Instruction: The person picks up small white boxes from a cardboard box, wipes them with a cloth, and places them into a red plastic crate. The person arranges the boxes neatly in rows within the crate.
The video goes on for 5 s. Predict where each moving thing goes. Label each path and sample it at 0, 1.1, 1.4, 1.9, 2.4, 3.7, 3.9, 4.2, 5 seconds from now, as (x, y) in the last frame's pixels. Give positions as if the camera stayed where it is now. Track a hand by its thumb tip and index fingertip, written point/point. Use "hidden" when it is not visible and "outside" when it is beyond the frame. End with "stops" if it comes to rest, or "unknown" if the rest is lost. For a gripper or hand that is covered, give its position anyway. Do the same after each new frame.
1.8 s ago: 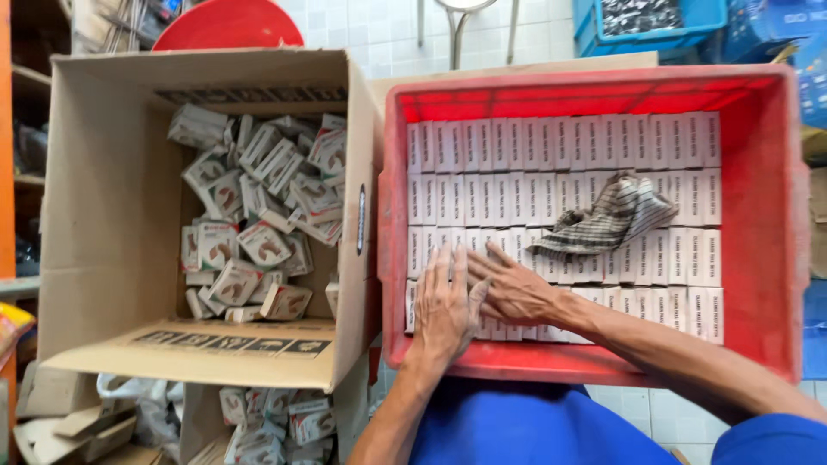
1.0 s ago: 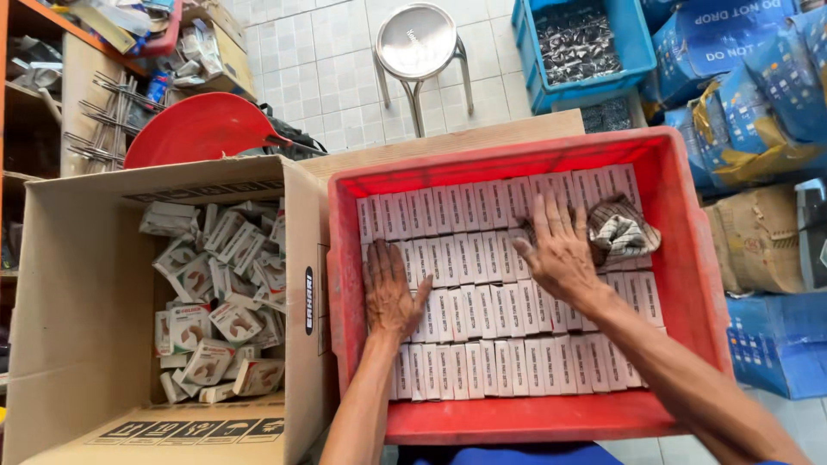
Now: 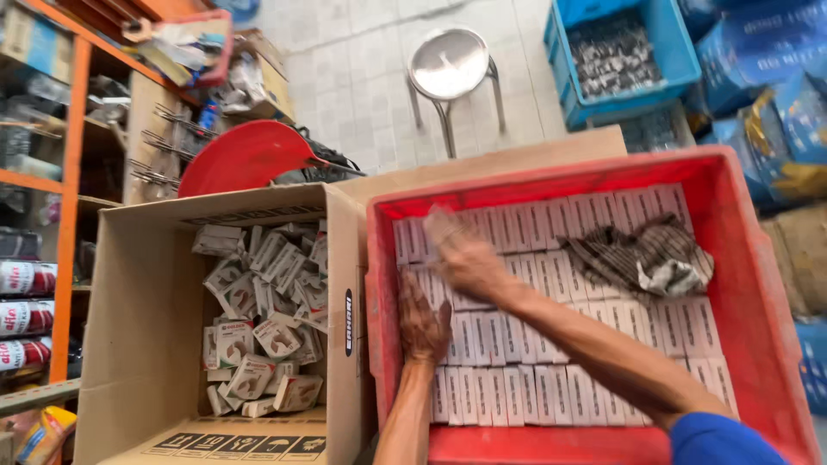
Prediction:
left hand: (451, 308)/(415, 278) (661, 429)/(669, 361) (661, 429)/(683, 356) (531, 385)/(525, 317) (491, 339)/(450, 293) (510, 378)/(483, 317) (510, 373)/(480, 314) (507, 374)/(440, 313) (499, 357)/(440, 314)
right hand: (432, 271)/(421, 257) (794, 307)/(801, 266) (778, 300)/(787, 271) (782, 301)/(792, 272) (773, 308)/(795, 273) (546, 364)/(553, 312) (519, 327)/(528, 268) (489, 309)/(496, 251) (430, 298)/(412, 258)

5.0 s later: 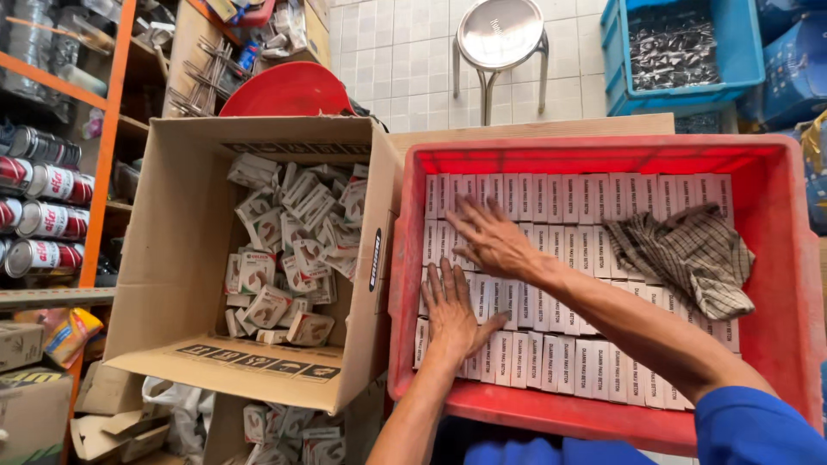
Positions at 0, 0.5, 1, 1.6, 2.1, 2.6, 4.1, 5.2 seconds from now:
checkered cloth: (685, 256) (706, 260) (688, 300) (588, 369) (588, 369) (588, 369) (507, 347) (354, 347)
left hand: (512, 322)/(458, 275) (511, 328)/(458, 275) (506, 232)/(463, 193) (500, 238)/(452, 201) (502, 239)/(456, 204) (491, 241)/(476, 207) (310, 211)/(290, 204) (428, 308)/(444, 276)
right hand: (452, 257)/(442, 216) (578, 232)/(592, 192) (640, 281)/(670, 252) (617, 220)/(665, 190) (497, 240)/(512, 192) (487, 259)/(495, 212) (532, 370)/(538, 351) (400, 382)/(386, 332)

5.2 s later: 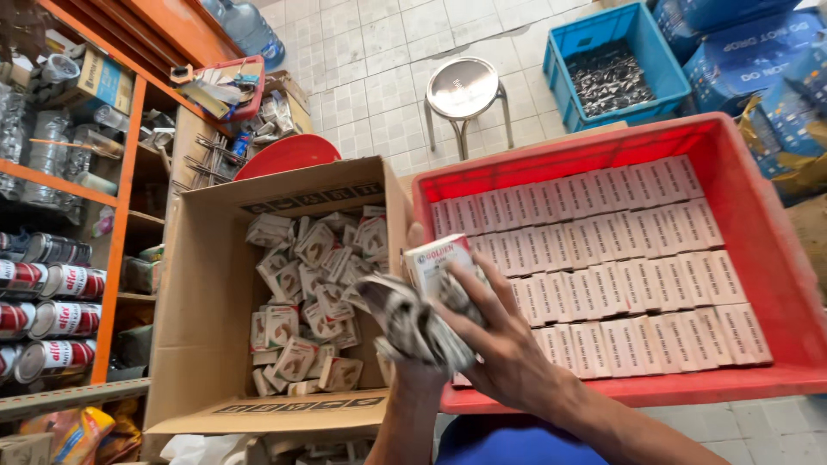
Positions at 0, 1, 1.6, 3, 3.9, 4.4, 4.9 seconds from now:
checkered cloth: (413, 323) (611, 250) (537, 338) (562, 332) (615, 330) stops
small white box: (441, 269) (567, 321) (532, 302) (550, 271) (666, 185) (681, 201) (705, 163)
left hand: (462, 298)/(469, 271) (542, 300)/(575, 322) (541, 316)/(546, 318) (523, 269)/(571, 273) (676, 206)/(660, 202) (658, 219)/(648, 208) (707, 186)/(683, 167)
right hand: (456, 357)/(434, 314) (588, 272)/(580, 275) (545, 352)/(536, 325) (549, 358)/(562, 327) (674, 246)/(707, 192) (696, 227)/(713, 188) (694, 214)/(691, 201)

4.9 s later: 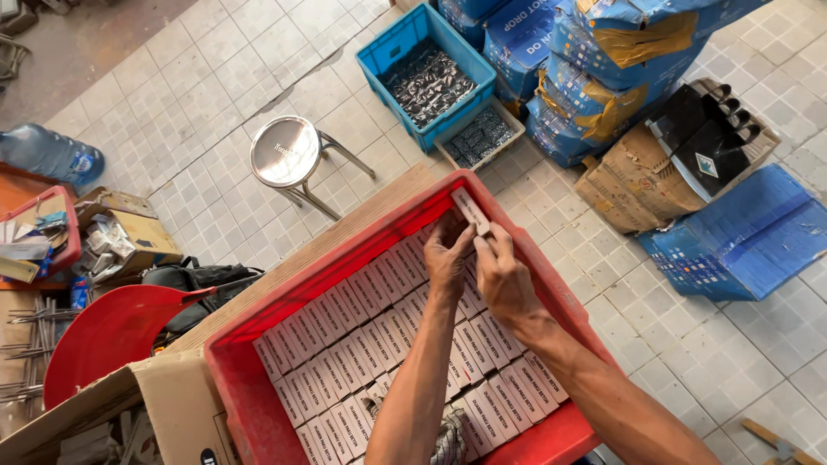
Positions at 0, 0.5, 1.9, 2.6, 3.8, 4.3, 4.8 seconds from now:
checkered cloth: (446, 437) (446, 437) (429, 430) outside outside (417, 430) (413, 435)
small white box: hidden hidden hidden outside outside outside (407, 454)
left hand: (482, 231)/(462, 213) (487, 223)/(474, 214) (208, 413)/(190, 425) outside/(265, 440) outside/(393, 387) outside/(367, 411) (385, 429)/(411, 417)
right hand: (484, 261)/(476, 250) (483, 272)/(483, 248) (462, 451)/(460, 419) (278, 463)/(270, 432) (395, 441)/(385, 430) (428, 412)/(414, 388) (420, 419)/(404, 392)

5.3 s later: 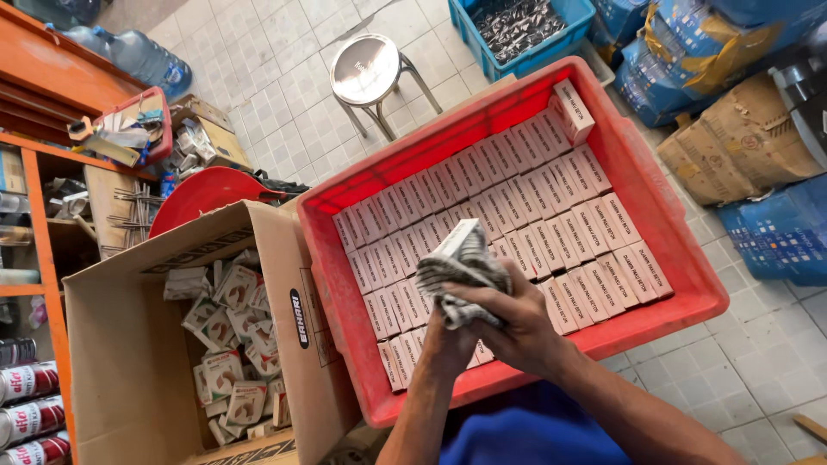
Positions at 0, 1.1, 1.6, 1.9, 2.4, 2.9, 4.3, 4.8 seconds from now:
checkered cloth: (463, 282) (473, 313) (484, 282) (479, 293) (489, 312) (521, 306) stops
small white box: (455, 248) (448, 288) (453, 335) (442, 343) (445, 290) (509, 246) (553, 115) (553, 115)
left hand: (445, 283)/(465, 251) (410, 279)/(448, 264) (469, 323)/(487, 304) (451, 338)/(471, 290) (406, 266)/(421, 241) (488, 207)/(507, 209) (558, 135)/(538, 120) (162, 210)/(175, 257)
right hand: (465, 330)/(451, 301) (481, 339)/(458, 333) (479, 320)/(468, 292) (478, 340)/(462, 307) (493, 343)/(479, 307) (526, 245)/(519, 199) (553, 199)/(551, 158) (530, 343)/(528, 304)

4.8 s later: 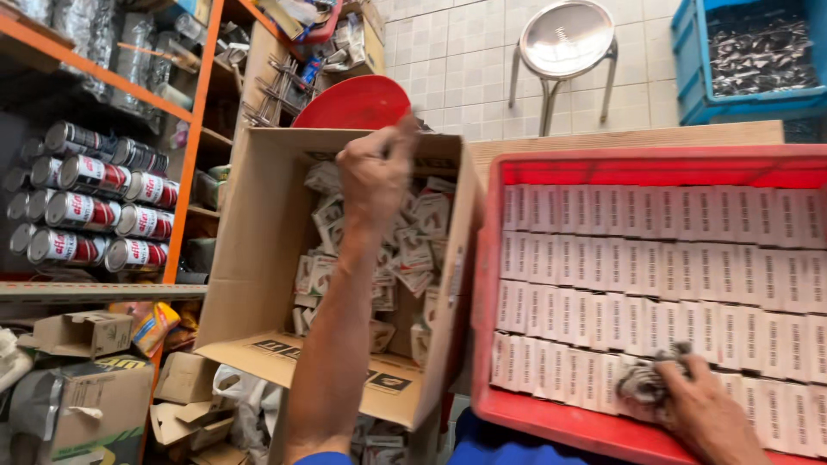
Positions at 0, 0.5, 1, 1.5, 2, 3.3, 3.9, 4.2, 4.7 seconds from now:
checkered cloth: (649, 381) (615, 376) (614, 378) (614, 375) (611, 374) (713, 353) (767, 400) (805, 373) (822, 391)
small white box: hidden hidden hidden hidden (322, 224) (637, 351) (628, 381) (661, 384) (708, 406)
left hand: (417, 127)/(393, 176) (365, 240)/(356, 240) (372, 233)/(345, 235) (375, 277)/(360, 277) (330, 251)/(333, 235) (646, 366)/(647, 316) (641, 337)/(654, 321) (669, 337)/(689, 333) outside/(713, 355)
right hand: (640, 421)/(657, 380) (629, 399)/(637, 376) (627, 401)/(634, 377) (626, 399)/(631, 374) (623, 397)/(631, 369) (661, 384)/(675, 345) (666, 431)/(728, 367) (723, 401)/(736, 362) (786, 395)/(777, 374)

